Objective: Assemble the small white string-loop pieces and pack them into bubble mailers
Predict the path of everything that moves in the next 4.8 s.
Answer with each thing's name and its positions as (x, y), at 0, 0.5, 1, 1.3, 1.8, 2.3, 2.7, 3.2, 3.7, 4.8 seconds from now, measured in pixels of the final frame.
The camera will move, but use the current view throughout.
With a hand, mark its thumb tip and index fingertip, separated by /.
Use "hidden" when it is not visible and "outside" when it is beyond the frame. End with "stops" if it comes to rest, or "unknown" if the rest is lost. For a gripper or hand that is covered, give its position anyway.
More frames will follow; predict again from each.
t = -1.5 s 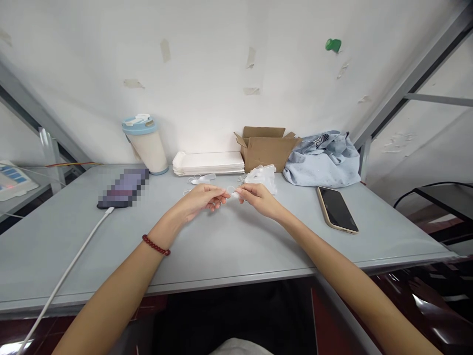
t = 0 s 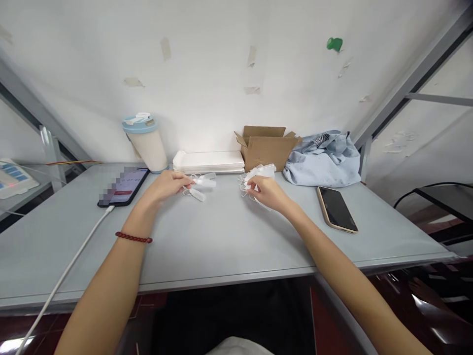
small white string-loop piece: hidden hidden (255, 202) (249, 199) (240, 196) (238, 193) (236, 197) (235, 195) (235, 196) (234, 201)
left hand: (196, 181)/(191, 189) (202, 196)/(198, 196) (200, 193)/(200, 194) (208, 191)/(206, 195) (227, 201)/(231, 197) (227, 191)/(229, 188) (226, 187)/(226, 195) (227, 191)/(228, 195) (227, 191)/(228, 195) (233, 199)/(231, 203)
right hand: (248, 190)/(247, 188) (255, 196)/(262, 201) (259, 206)/(258, 207) (252, 203)/(249, 202) (239, 198)/(236, 200) (238, 195)/(235, 197) (238, 201)/(235, 199) (237, 200)/(235, 199) (237, 200)/(235, 200) (235, 205)/(232, 204)

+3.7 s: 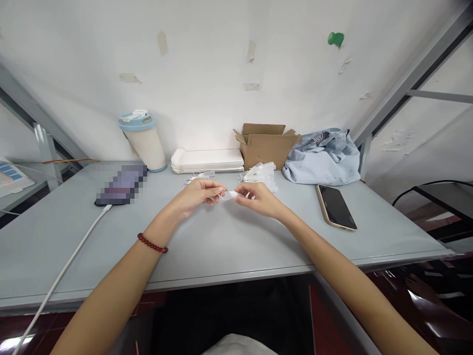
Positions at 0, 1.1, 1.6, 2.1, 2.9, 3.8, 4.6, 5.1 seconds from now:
small white string-loop piece: (234, 194) (233, 199) (233, 197) (234, 200) (234, 200) (232, 195) (213, 180) (212, 179)
left hand: (226, 189)/(227, 193) (231, 198)/(230, 202) (228, 194)/(227, 198) (230, 201)/(229, 206) (230, 198)/(227, 202) (225, 196)/(223, 199) (210, 184)/(208, 188) (229, 192)/(226, 201)
right hand: (236, 199)/(234, 198) (234, 203)/(230, 202) (234, 200)/(231, 197) (237, 203)/(232, 198) (234, 202)/(232, 198) (235, 201)/(235, 190) (249, 203)/(247, 198) (242, 198)/(241, 196)

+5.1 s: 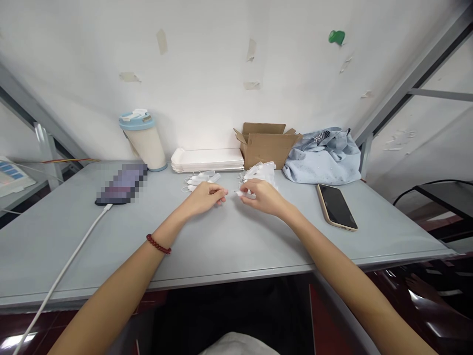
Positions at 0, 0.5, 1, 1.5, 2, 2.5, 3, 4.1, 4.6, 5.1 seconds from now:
small white string-loop piece: (241, 193) (238, 193) (236, 195) (237, 196) (235, 197) (235, 194) (235, 197) (222, 188) (218, 184) (220, 183)
small white string-loop piece: hidden hidden hidden hidden hidden hidden hidden (248, 190) (246, 191) (238, 189)
left hand: (229, 192)/(226, 200) (230, 189)/(227, 196) (230, 189)/(227, 197) (231, 191)/(228, 198) (233, 193)/(227, 201) (231, 187)/(228, 197) (234, 195)/(229, 200) (214, 190)/(212, 198) (210, 188)/(203, 197) (220, 192)/(221, 188)
right hand: (242, 197)/(241, 195) (239, 197)/(239, 196) (238, 199)/(238, 197) (239, 200)/(238, 198) (237, 199)/(236, 199) (236, 198)/(235, 197) (235, 199)/(234, 198) (252, 192)/(255, 192) (250, 199)/(253, 197) (242, 186)/(241, 191)

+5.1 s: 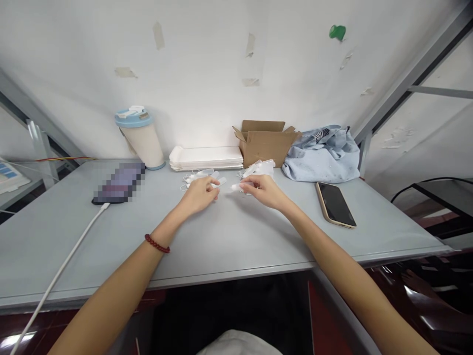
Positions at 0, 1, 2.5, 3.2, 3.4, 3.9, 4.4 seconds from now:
left hand: (219, 190)/(220, 187) (228, 188)/(227, 188) (229, 189)/(228, 190) (230, 192)/(228, 193) (231, 193)/(229, 195) (231, 189)/(228, 191) (231, 191)/(228, 195)

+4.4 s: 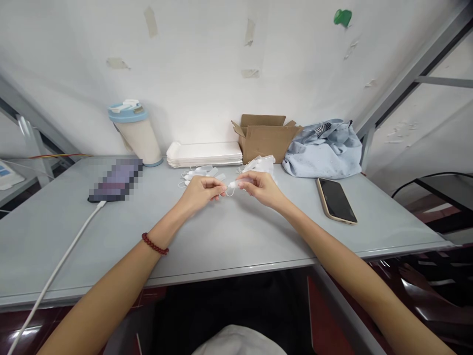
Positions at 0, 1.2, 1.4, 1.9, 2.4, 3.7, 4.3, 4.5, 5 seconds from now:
small white string-loop piece: (234, 184) (235, 181) (234, 181) (234, 182) (234, 182) (214, 179) (217, 176) hidden hidden
small white string-loop piece: hidden hidden hidden hidden hidden (257, 186) (245, 186) (242, 184) (241, 184)
left hand: (229, 188)/(227, 192) (228, 183)/(228, 187) (227, 182)/(226, 187) (229, 185)/(227, 189) (227, 187)/(226, 188) (204, 181)/(202, 180) (219, 186)/(219, 187) (223, 187)/(223, 183) (227, 186)/(227, 184)
right hand: (238, 183)/(236, 184) (241, 180)/(238, 180) (241, 180)/(238, 181) (241, 181)/(238, 182) (241, 181)/(238, 182) (262, 188)/(263, 183) (249, 193)/(252, 195) (246, 189)/(247, 192) (247, 179)/(243, 187)

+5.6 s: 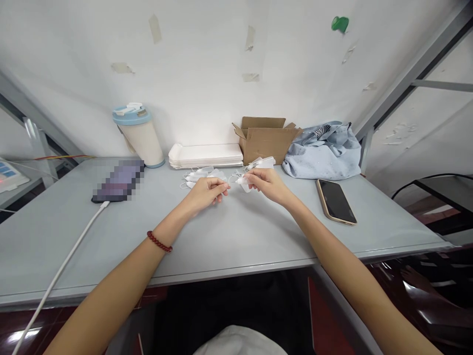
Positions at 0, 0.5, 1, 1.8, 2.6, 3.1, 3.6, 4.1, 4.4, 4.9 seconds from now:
small white string-loop piece: (242, 182) (241, 183) (240, 184) (236, 188) (237, 184) (234, 189) (203, 188) (202, 186) hidden hidden
left hand: (231, 185)/(229, 192) (232, 184)/(229, 191) (232, 184)/(229, 191) (230, 189)/(228, 195) (230, 183)/(228, 191) (230, 190)/(227, 195) (210, 174)/(208, 179) (200, 176)/(201, 180) (201, 176)/(199, 173) (212, 177)/(210, 170)
right hand: (247, 175)/(248, 186) (245, 176)/(247, 188) (244, 178)/(247, 189) (239, 182)/(240, 192) (239, 178)/(246, 191) (237, 184)/(239, 194) (244, 182)/(244, 182) (244, 191)/(242, 185) (243, 192)/(238, 188) (244, 177)/(244, 175)

